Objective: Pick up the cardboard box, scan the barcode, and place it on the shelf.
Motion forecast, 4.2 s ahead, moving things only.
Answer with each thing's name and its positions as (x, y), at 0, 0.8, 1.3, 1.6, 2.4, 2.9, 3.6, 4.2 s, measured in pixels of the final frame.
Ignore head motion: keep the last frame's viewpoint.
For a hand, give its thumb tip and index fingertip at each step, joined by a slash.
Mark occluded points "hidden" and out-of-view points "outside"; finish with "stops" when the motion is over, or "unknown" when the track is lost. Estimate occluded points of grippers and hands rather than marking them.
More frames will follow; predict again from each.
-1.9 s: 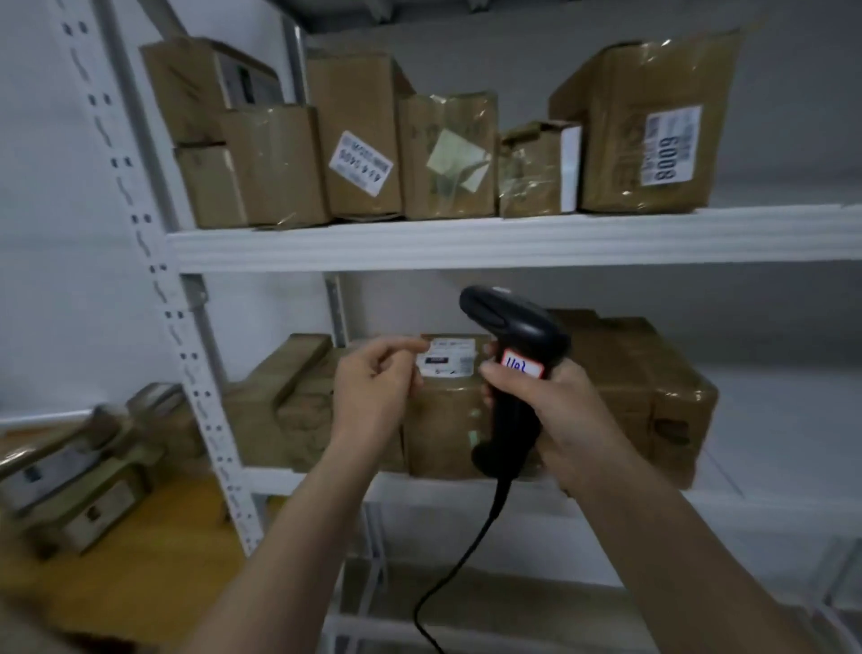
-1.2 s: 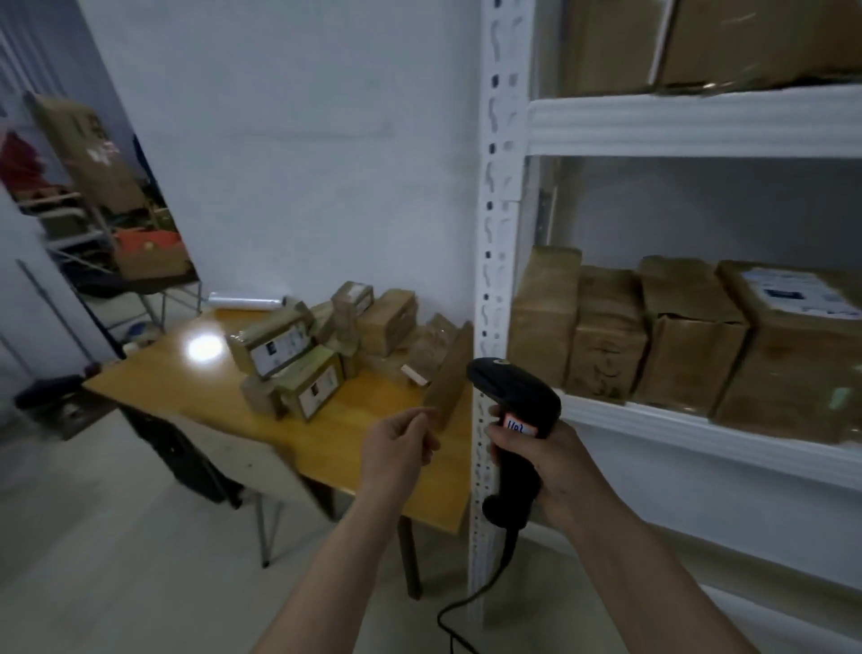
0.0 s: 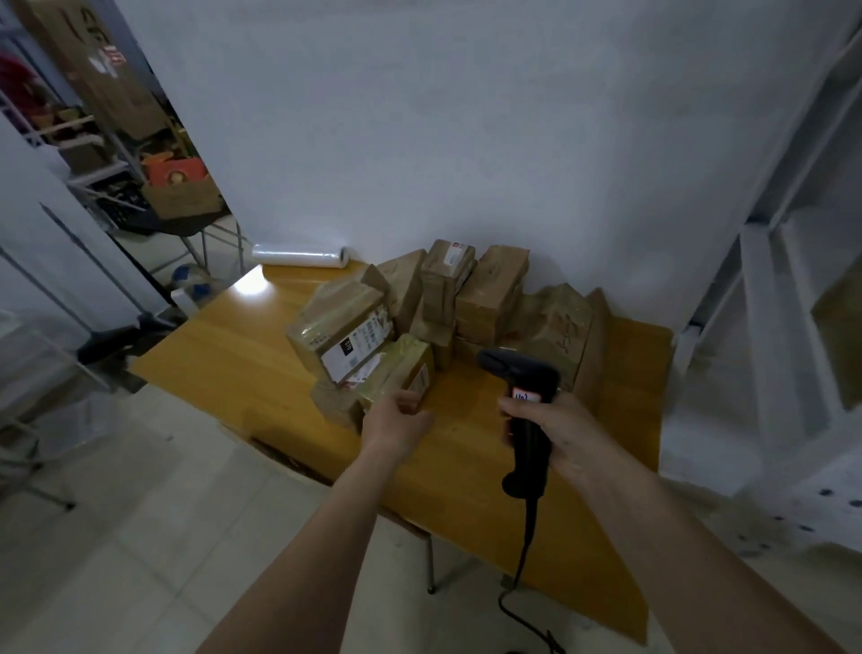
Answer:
black handheld barcode scanner: (527, 409) (499, 383) (465, 355) (466, 352) (454, 375) (592, 566) hidden hidden
yellow-taped cardboard box labeled 010: (399, 373) (402, 376) (434, 361) (446, 330) (444, 330) (545, 458) outside hidden
left hand: (429, 407)/(416, 391) (400, 387)/(374, 364) (407, 375)/(411, 364) (416, 356)/(424, 333) (413, 361)/(430, 334) (482, 489)/(518, 434) outside unknown
right hand: (493, 406)/(497, 401) (474, 376)/(477, 380) (442, 344)/(442, 347) (443, 341)/(441, 352) (430, 361)/(431, 367) (551, 525)/(546, 538) unknown

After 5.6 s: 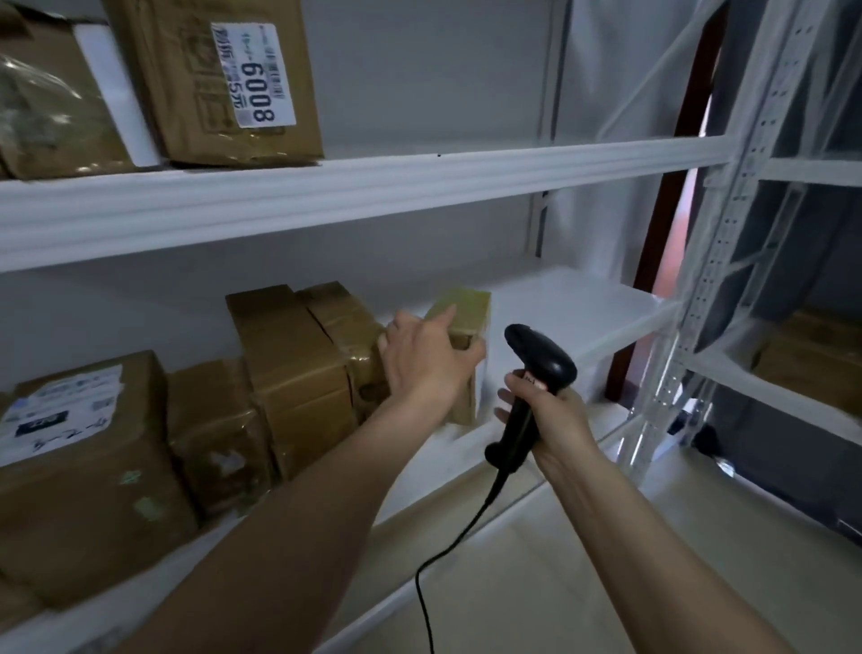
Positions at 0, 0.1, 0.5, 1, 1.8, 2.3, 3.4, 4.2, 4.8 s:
black handheld barcode scanner: (529, 387) (523, 365) (481, 346) (457, 348) (316, 433) outside outside outside outside
yellow-taped cardboard box labeled 010: (461, 344) (456, 332) (442, 337) (421, 348) (405, 377) hidden hidden hidden hidden
left hand: (480, 332)/(447, 298) (477, 318)/(444, 293) (466, 332)/(424, 340) (430, 356)/(404, 350) (194, 464)/(215, 436) outside outside outside outside
right hand: (503, 383)/(511, 377) (495, 363)/(502, 358) (460, 350)/(461, 341) (438, 351)/(438, 345) (278, 453)/(278, 437) outside outside outside outside

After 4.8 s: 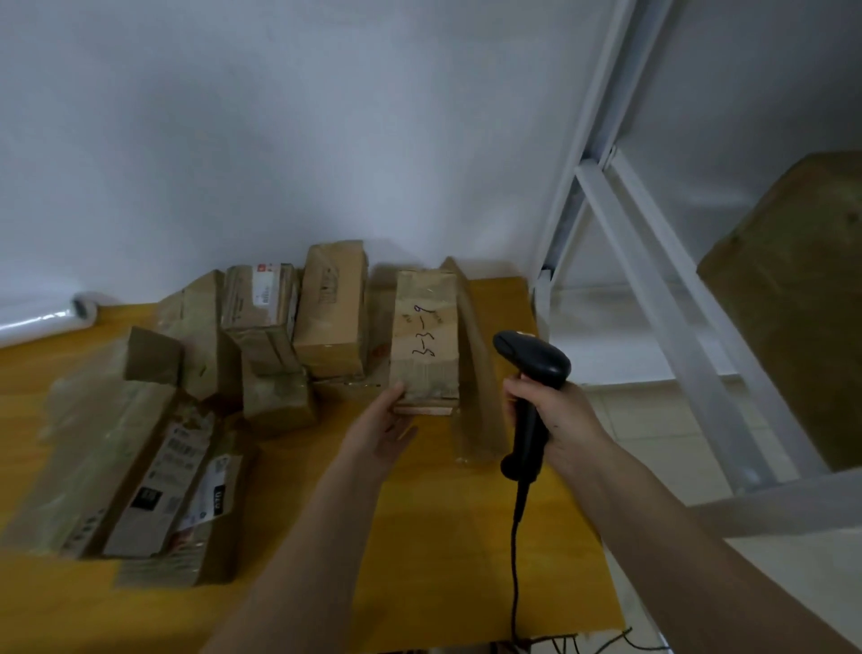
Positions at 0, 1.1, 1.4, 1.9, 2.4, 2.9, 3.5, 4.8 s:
black handheld barcode scanner: (532, 391) (465, 461) (489, 462) (455, 455) (440, 435) (434, 431) (492, 453) outside
cardboard box with handwriting, labeled 220: (426, 340) (387, 470) (393, 494) (395, 472) (354, 377) (320, 325) (377, 401) outside
left hand: (411, 390)/(412, 396) (403, 513)/(353, 456) (399, 522)/(355, 483) (380, 506)/(388, 484) (367, 440)/(333, 377) (301, 384)/(287, 331) (364, 465)/(374, 418) outside
right hand: (500, 387)/(507, 385) (434, 459)/(436, 458) (455, 460)/(461, 454) (412, 463)/(422, 448) (394, 452)/(402, 421) (396, 478)/(392, 399) (443, 457)/(447, 435) outside

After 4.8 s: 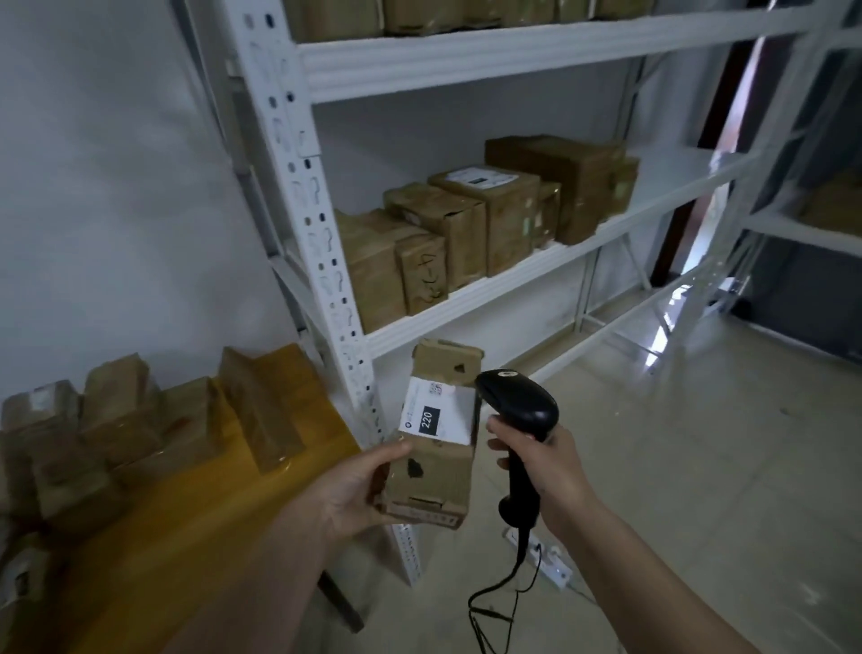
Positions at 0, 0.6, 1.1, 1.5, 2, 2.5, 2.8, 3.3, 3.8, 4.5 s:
black handheld barcode scanner: (521, 432) (586, 321) (508, 216) (472, 212) (467, 208) (472, 206) (427, 272) (335, 372) (135, 484) (33, 513)
cardboard box with handwriting, labeled 220: (436, 432) (497, 280) (422, 209) (388, 211) (389, 215) (388, 215) (393, 209) stops
left hand: (423, 451)/(427, 452) (512, 318)/(500, 304) (452, 211)/(444, 214) (409, 193)/(382, 206) (424, 207)/(389, 219) (397, 231)/(383, 225) (377, 298)/(384, 291) (270, 430)/(265, 423) (38, 565)/(35, 561) outside
right hand: (489, 422)/(494, 414) (554, 312)/(558, 299) (481, 210)/(488, 197) (447, 207)/(451, 200) (442, 208)/(450, 197) (447, 204)/(455, 193) (407, 280)/(401, 268) (310, 394)/(316, 385) (93, 511)/(103, 506) outside

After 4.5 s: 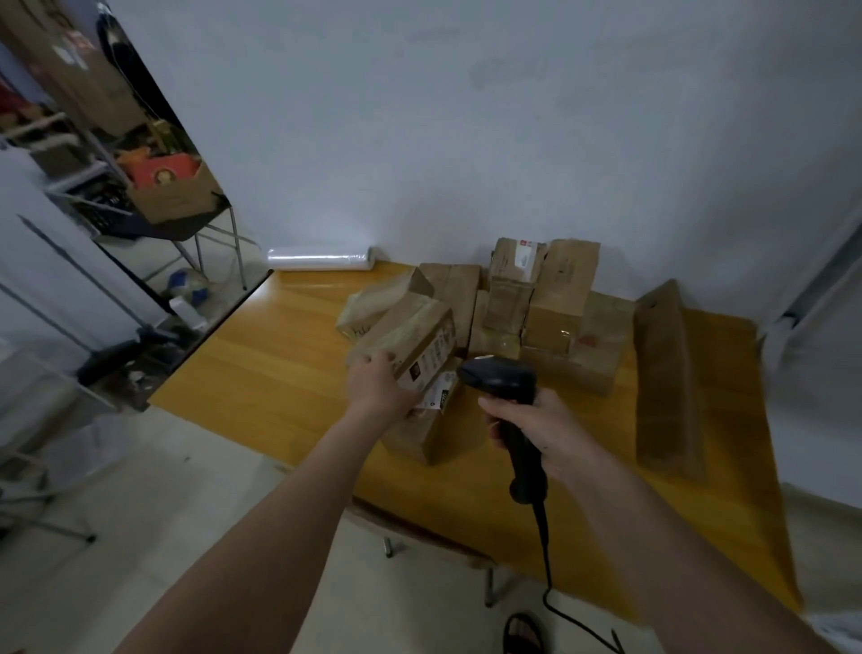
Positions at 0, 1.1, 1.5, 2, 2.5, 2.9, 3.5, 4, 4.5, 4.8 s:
black handheld barcode scanner: (512, 411) (507, 334) (491, 331) (512, 410) outside hidden hidden hidden hidden hidden
taped cardboard box labeled 070: (404, 345) (434, 296) (434, 274) (495, 307) (695, 486) outside hidden hidden hidden hidden
left hand: (420, 393)/(390, 356) (422, 334)/(407, 304) (425, 312)/(412, 283) (473, 354)/(464, 313) (661, 564)/(656, 445) outside unknown
right hand: (476, 406)/(480, 406) (472, 319)/(480, 324) (450, 329)/(456, 323) (474, 394)/(481, 382) outside unknown

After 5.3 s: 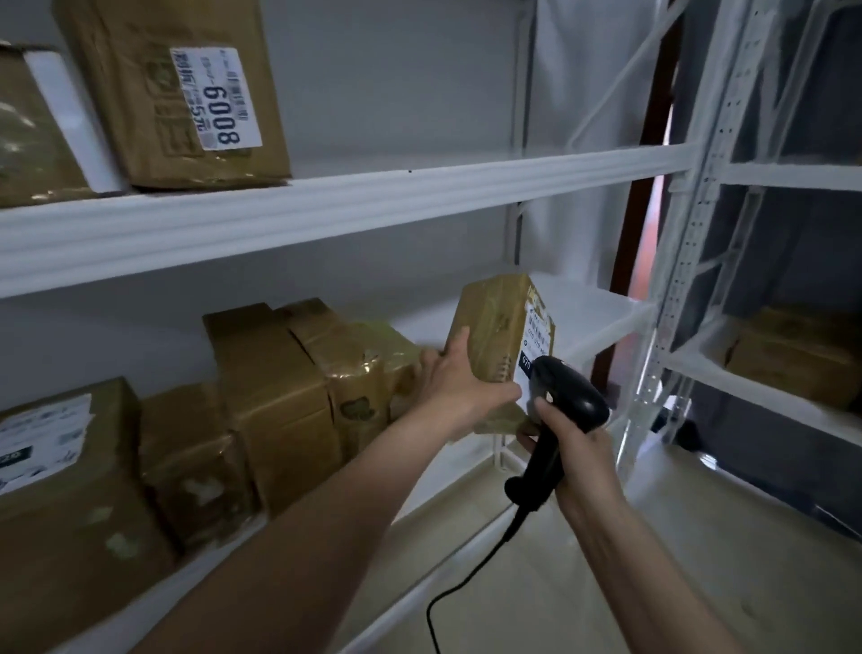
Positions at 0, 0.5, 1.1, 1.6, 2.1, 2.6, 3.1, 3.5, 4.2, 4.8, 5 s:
black handheld barcode scanner: (556, 422) (506, 372) (501, 376) (408, 471) outside hidden outside outside outside outside outside
taped cardboard box labeled 070: (501, 348) (466, 323) (449, 339) (435, 356) hidden hidden hidden hidden hidden hidden hidden
left hand: (512, 387)/(464, 322) (503, 341)/(459, 324) (465, 330)/(442, 326) (333, 490)/(338, 487) outside unknown
right hand: (532, 406)/(537, 399) (489, 360)/(486, 366) (481, 370)/(486, 373) (379, 479)/(381, 474) outside unknown

